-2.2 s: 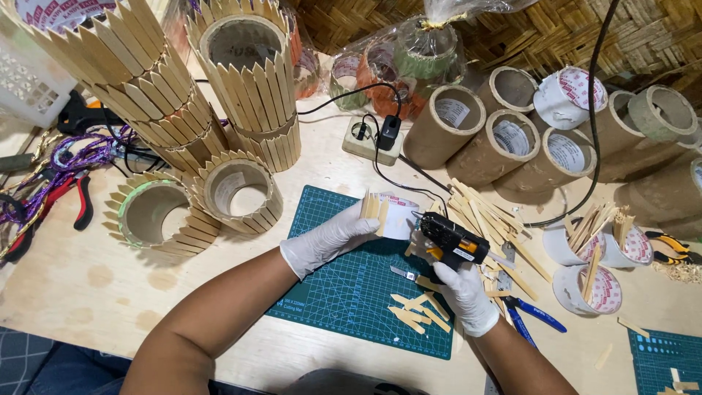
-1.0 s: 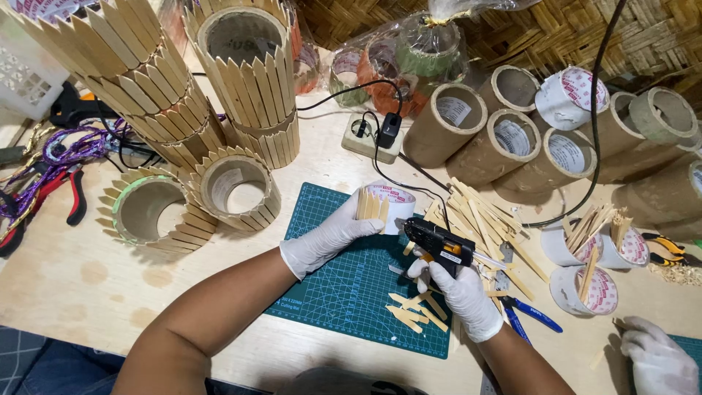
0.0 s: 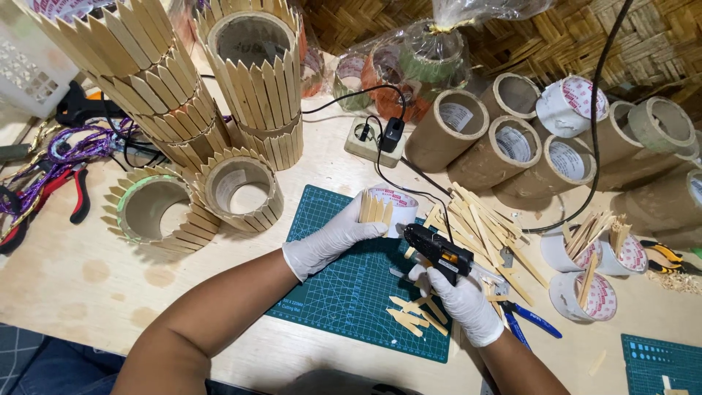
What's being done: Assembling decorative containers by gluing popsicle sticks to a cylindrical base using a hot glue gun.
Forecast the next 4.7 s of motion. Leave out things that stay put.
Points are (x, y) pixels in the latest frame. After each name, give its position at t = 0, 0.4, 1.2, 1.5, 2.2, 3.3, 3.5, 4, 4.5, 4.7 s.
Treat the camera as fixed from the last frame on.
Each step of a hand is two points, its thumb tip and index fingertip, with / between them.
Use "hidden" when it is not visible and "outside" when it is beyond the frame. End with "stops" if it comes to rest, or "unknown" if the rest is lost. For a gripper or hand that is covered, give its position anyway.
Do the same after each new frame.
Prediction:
right hand: (430, 267)/(420, 257) (428, 269)/(424, 254) (427, 265)/(416, 262) (428, 265)/(416, 256) (425, 263)/(411, 273) (423, 267)/(416, 256) (426, 264)/(416, 257) (426, 266)/(418, 260) (424, 266)/(418, 262) (439, 263)/(425, 260)

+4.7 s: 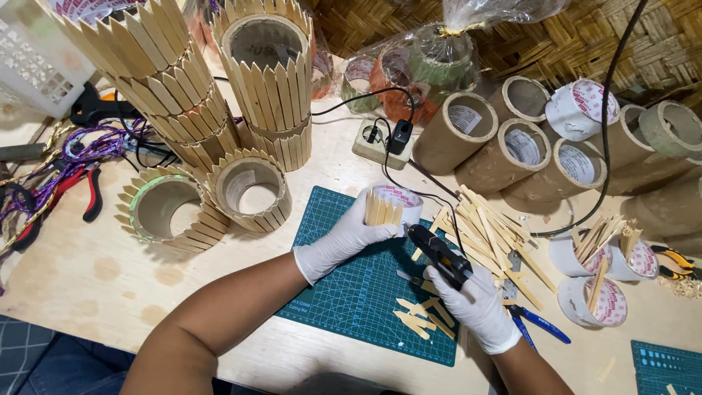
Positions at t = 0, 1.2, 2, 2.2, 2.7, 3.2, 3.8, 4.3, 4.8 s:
white tape core ring partly covered with popsicle sticks: (394, 210) (394, 214) (392, 216) (392, 217) (400, 230) (401, 231) (400, 228) (398, 223) (397, 222)
black hot glue gun: (440, 253) (487, 118) stops
short pointed popsicle stick: hidden hidden (440, 243) (432, 236) (430, 240) (431, 238) (418, 234) stops
left hand: (398, 232)/(390, 188) (400, 228)/(393, 192) (400, 232)/(391, 192) (400, 235)/(393, 192) (401, 246)/(405, 205) (395, 234)/(409, 209) (383, 228)/(406, 219) (382, 222)/(406, 212) (383, 223)/(402, 207)
right hand: (445, 266)/(431, 263) (481, 218)/(471, 199) (450, 253)/(450, 244) (446, 243)/(448, 231) (446, 235)/(439, 232) (447, 231)/(441, 223) (432, 222)/(430, 202) (406, 248)/(427, 197) (406, 244)/(422, 204)

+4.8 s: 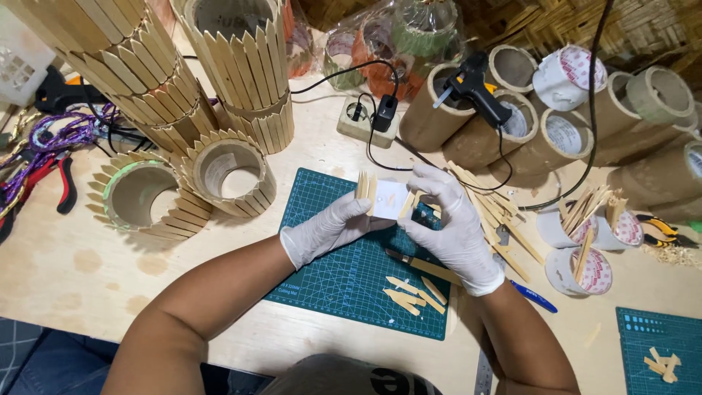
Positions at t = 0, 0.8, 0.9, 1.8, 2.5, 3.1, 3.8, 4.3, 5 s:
left hand: (373, 199)/(392, 183) (399, 216)/(396, 172) stops
right hand: (397, 220)/(412, 178) (393, 234)/(408, 181) (395, 232)/(409, 179) (392, 226)/(402, 179) (390, 226)/(403, 179) (390, 224)/(402, 181) stops

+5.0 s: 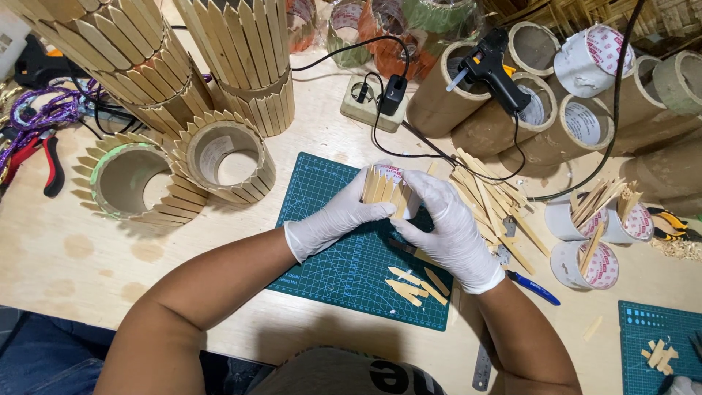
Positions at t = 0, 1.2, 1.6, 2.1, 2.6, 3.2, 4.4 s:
black hot glue gun: (493, 70) (493, 70) (493, 70) (493, 70) (493, 70) (493, 70) (486, 200)
short pointed popsicle stick: (400, 202) (398, 196) (400, 196) (399, 196) (399, 197) (395, 197) (392, 188)
left hand: (399, 209)/(395, 163) (393, 216)/(381, 151) (394, 214)/(384, 151) (394, 214)/(383, 151) (392, 202)/(383, 152) (395, 214)/(383, 151) (385, 198)/(387, 155)
right hand: (389, 219)/(404, 173) (389, 217)/(408, 171) (389, 215)/(408, 173) (389, 214)/(407, 175) (390, 214)/(408, 174) (389, 215)/(405, 173) (451, 226)/(463, 180)

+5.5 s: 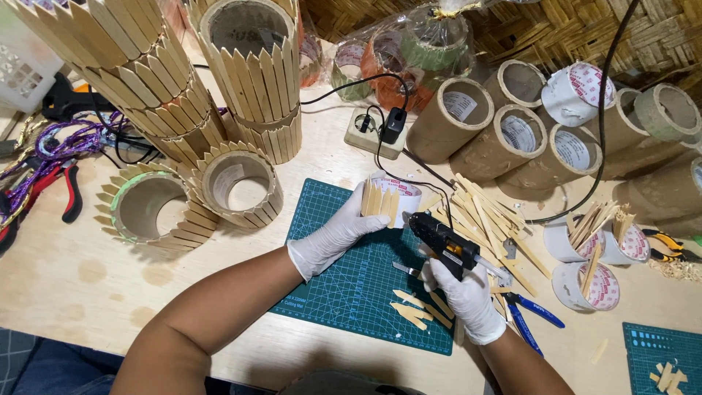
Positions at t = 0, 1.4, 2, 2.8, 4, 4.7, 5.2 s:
black hot glue gun: (444, 241) (442, 242) (442, 244) (443, 242) (487, 97) stops
short pointed popsicle stick: (408, 297) (408, 297) (408, 297) (408, 297) (408, 297) (415, 263) (420, 235)
right hand: (429, 258)/(417, 251) (429, 258)/(420, 258) (427, 259)/(423, 266) (427, 259)/(422, 263) (494, 155)/(487, 145) (399, 282)/(391, 278) (430, 237)/(435, 230)

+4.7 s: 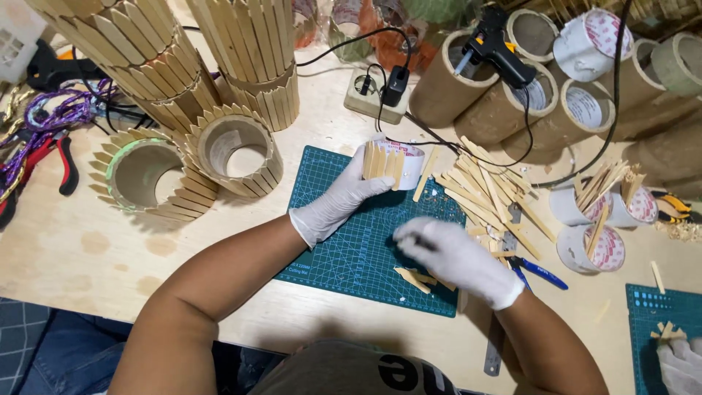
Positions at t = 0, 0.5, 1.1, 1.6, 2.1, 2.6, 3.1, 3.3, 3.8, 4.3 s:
white tape core ring partly covered with popsicle sticks: (393, 166) (394, 169) (399, 175) (396, 169) (396, 170) (406, 187) (403, 188) (404, 188) (402, 187) (400, 182)
short pointed popsicle stick: (397, 170) (394, 177) (393, 184) (392, 177) (393, 178) (404, 194) (406, 193) (406, 195) (405, 195) (402, 187)
short pointed popsicle stick: (420, 225) (425, 196) (468, 249) (428, 212) (419, 226) (430, 214) (421, 198) (420, 199) (417, 199) (410, 191)
left hand: (400, 180)/(389, 143) (399, 187)/(392, 140) (398, 198)/(395, 141) (394, 189)/(392, 141) (396, 190)/(394, 139) (401, 207)/(407, 158) (403, 206)/(408, 160) (404, 207)/(408, 161) (403, 208)/(405, 163) (401, 200)/(399, 150)
right hand: (403, 245)/(396, 242) (435, 198)/(440, 190) (484, 231)/(488, 235) (450, 196)/(450, 182) (451, 222)/(444, 225) (452, 200)/(445, 198) (434, 185)/(424, 179) (437, 184)/(429, 178) (431, 183)/(423, 178) (411, 211)/(427, 155)

